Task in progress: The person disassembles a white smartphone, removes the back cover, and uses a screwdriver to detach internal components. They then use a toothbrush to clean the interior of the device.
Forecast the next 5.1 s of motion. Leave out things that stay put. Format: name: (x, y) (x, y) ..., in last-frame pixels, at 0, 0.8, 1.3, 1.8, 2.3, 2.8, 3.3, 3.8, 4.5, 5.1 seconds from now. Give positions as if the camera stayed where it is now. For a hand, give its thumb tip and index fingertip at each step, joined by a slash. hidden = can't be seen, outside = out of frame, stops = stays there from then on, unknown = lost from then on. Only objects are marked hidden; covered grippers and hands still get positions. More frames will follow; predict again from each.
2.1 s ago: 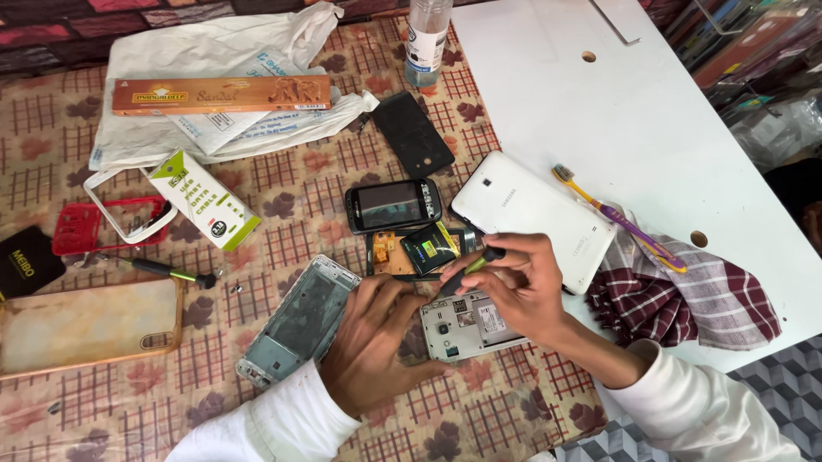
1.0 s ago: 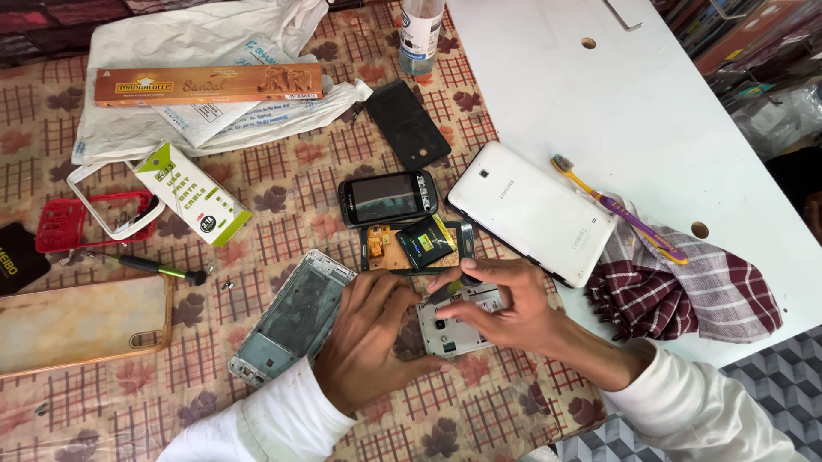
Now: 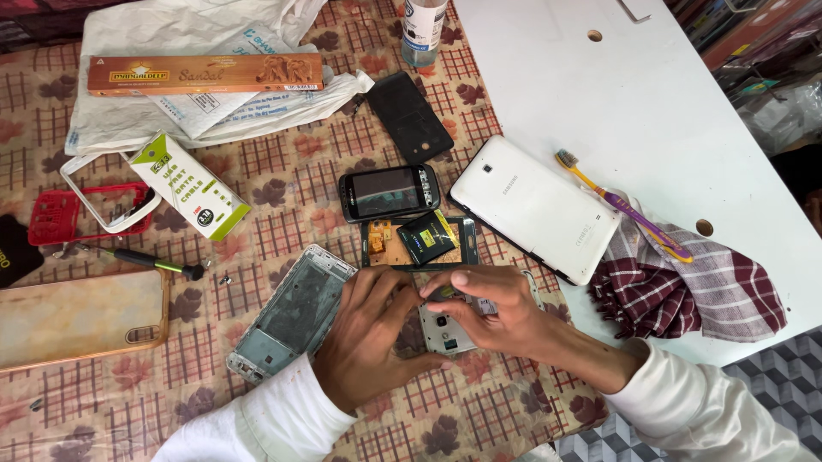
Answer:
right hand: (433, 306)/(447, 273) (435, 293)/(446, 250) (429, 307)/(452, 253) (420, 326)/(446, 269) (437, 306)/(449, 268) (433, 328)/(454, 282) (430, 302)/(462, 256) (439, 297)/(451, 253) (437, 299)/(454, 261) (432, 312)/(453, 257)

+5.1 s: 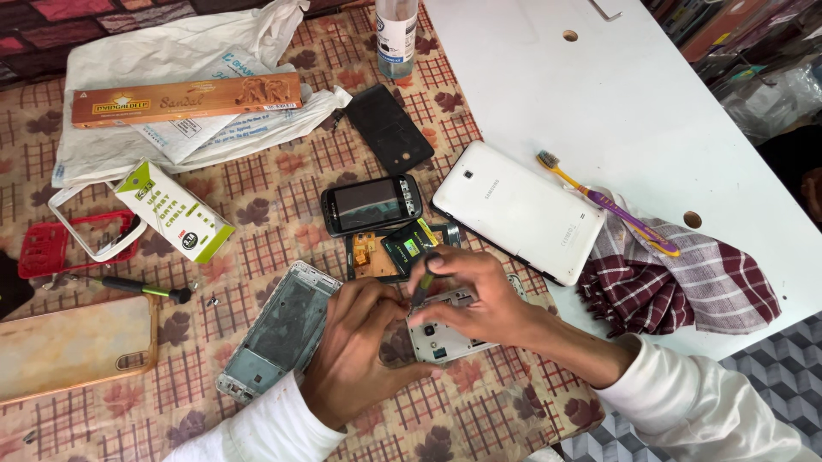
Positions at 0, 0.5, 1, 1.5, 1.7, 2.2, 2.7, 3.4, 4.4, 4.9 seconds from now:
black and green precision screwdriver: (424, 282) (430, 282) (441, 275) (457, 262) (490, 245) (491, 249) (487, 258) (489, 257) (483, 271) (476, 272)
left hand: (433, 379)/(406, 314) (430, 375)/(405, 303) (424, 342)/(407, 301) (404, 320)/(396, 311) (402, 318)/(393, 308) (399, 314)/(393, 305) (437, 382)/(414, 295) (434, 378)/(416, 297) stops
right hand: (415, 318)/(428, 262) (421, 307)/(443, 263) (432, 296)/(466, 254) (444, 285)/(476, 238) (479, 268)/(512, 218) (483, 271)/(510, 226) (482, 276)/(505, 230) (481, 276)/(511, 227) (466, 299)/(489, 240) (463, 302)/(479, 247)

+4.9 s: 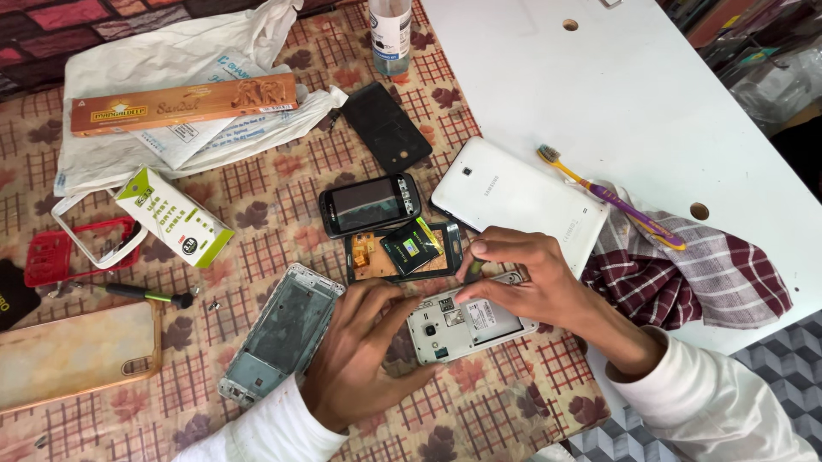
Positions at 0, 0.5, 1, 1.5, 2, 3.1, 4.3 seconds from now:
black and green precision screwdriver: (471, 269) (465, 253) stops
white smartphone with back cover removed: (471, 320) (462, 306) (460, 305) (459, 305) (456, 309) stops
left hand: (432, 375)/(415, 299) (425, 359)/(404, 288) (425, 358)/(405, 288) (421, 357)/(403, 289) stops
right hand: (460, 300)/(472, 245) (457, 280)/(470, 230) (462, 292)/(473, 234) (453, 291)/(470, 233) (451, 295)/(465, 241) (445, 290)/(464, 239) (453, 276)/(468, 233)

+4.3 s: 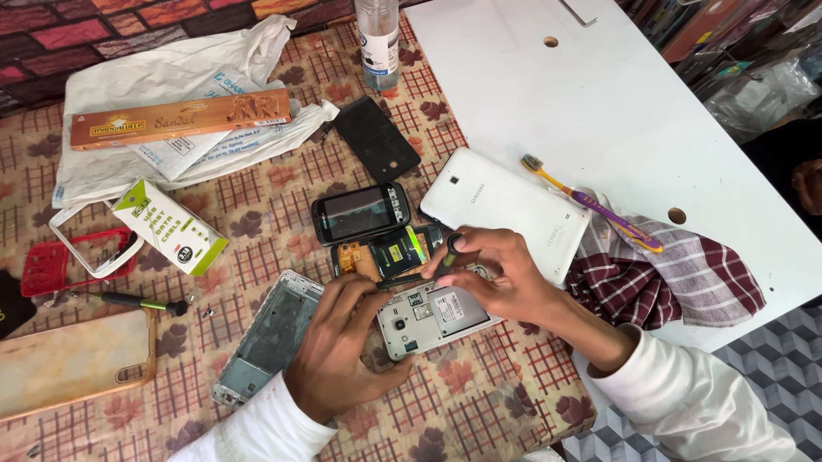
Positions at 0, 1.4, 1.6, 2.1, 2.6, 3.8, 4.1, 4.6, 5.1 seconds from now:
black and green precision screwdriver: (447, 261) (447, 260) (447, 260) (457, 257) (434, 293) (492, 227) (492, 227) (493, 230) (501, 219)
left hand: (404, 362)/(388, 293) (407, 362)/(389, 294) (407, 364)/(389, 295) (409, 363)/(389, 290) (408, 343)/(400, 314) (365, 314)/(367, 302) (397, 337)/(380, 292) (418, 363)/(392, 296) (415, 362)/(394, 296)
right hand: (439, 280)/(451, 238) (436, 286)/(450, 233) (451, 288)/(466, 248) (449, 275)/(481, 233) (427, 309)/(456, 271) (487, 254)/(505, 198) (486, 252)/(505, 199) (490, 253)/(506, 204) (486, 248)/(518, 191)

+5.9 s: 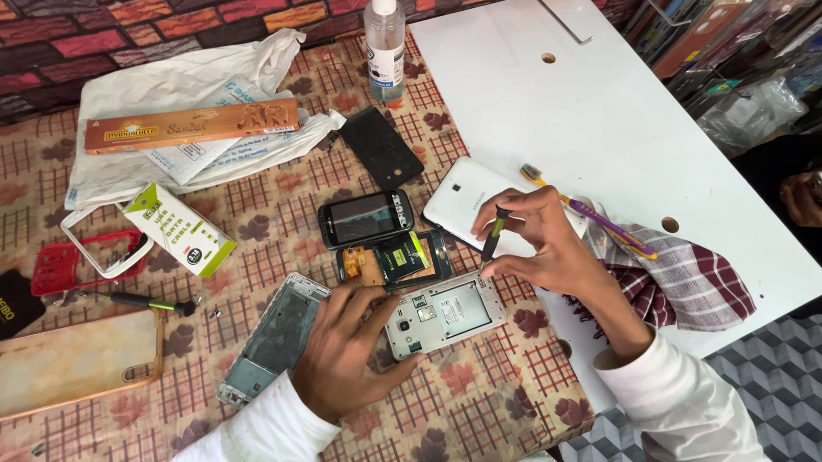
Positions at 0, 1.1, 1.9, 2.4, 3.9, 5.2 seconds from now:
black and green precision screwdriver: (493, 236) (487, 236) (488, 238) (501, 230) (539, 209) (529, 242)
left hand: (416, 361)/(394, 298) (415, 361)/(393, 297) (415, 362)/(393, 298) (416, 364)/(393, 298) (372, 307)/(366, 303) (417, 360)/(396, 298)
right hand: (488, 270)/(508, 210) (488, 259)/(495, 213) (483, 282)/(499, 218) (491, 253)/(520, 206) (521, 222)/(578, 179) (515, 261)/(559, 212)

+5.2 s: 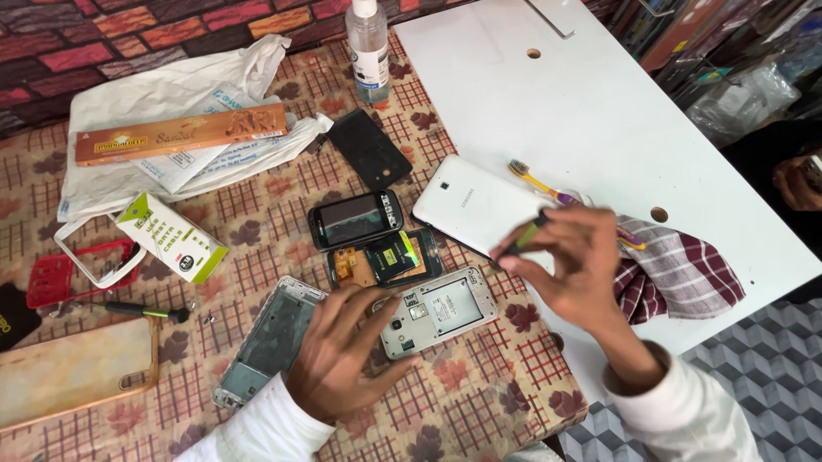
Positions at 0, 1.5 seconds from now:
black and green precision screwdriver: (520, 240) (526, 298)
right hand: (507, 259)/(548, 210) (517, 318)/(551, 282)

